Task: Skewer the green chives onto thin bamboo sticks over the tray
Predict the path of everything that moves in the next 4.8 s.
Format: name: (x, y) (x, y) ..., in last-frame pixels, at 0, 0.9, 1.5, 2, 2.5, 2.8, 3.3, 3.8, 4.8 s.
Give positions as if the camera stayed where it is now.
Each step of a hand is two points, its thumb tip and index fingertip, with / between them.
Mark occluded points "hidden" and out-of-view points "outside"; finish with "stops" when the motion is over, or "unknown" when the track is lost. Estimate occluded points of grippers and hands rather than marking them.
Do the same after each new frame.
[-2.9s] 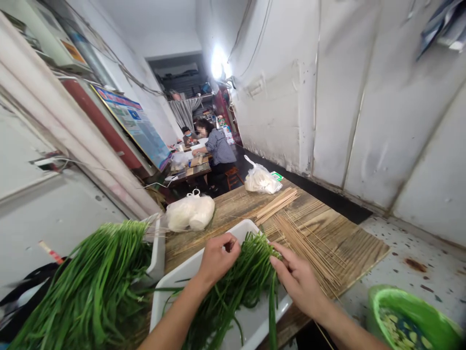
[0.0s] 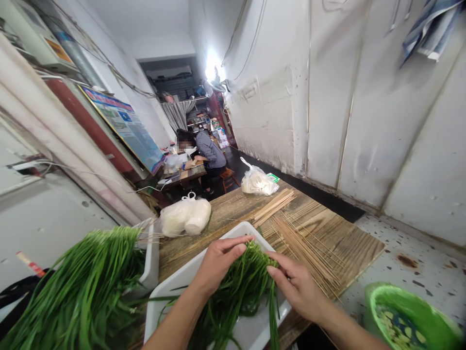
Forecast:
bamboo skewer of green chives: (245, 275) (213, 291) (216, 297) (236, 268) (251, 308) (252, 315) (257, 302) (255, 287) (254, 282)
left hand: (246, 246)/(252, 236) (199, 259)/(213, 251) (208, 340)/(208, 337) (256, 320)/(257, 293) outside/(229, 323) (233, 277)/(238, 270) (252, 252)/(254, 251) (251, 243)/(254, 241) (255, 244)/(255, 238)
right hand: (271, 270)/(258, 257) (239, 281)/(221, 242) (250, 318)/(243, 281) (259, 253)/(246, 238) (289, 307)/(284, 297) (297, 320)/(290, 301) (291, 299)/(281, 282) (280, 282)/(275, 274) (276, 268)/(275, 276)

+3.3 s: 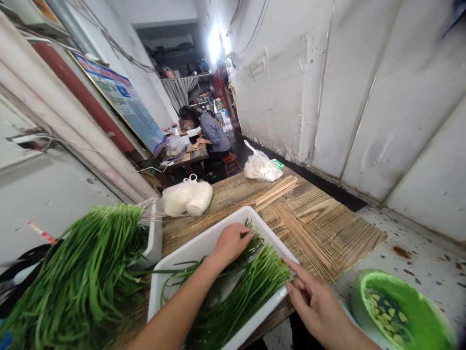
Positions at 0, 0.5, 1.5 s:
bamboo skewer of green chives: (255, 282) (254, 269) (252, 264)
left hand: (252, 236)/(254, 234) (251, 227)/(254, 225) (255, 228)/(256, 223)
right hand: (289, 282)/(279, 266) (279, 265)/(274, 258) (275, 253)/(274, 260)

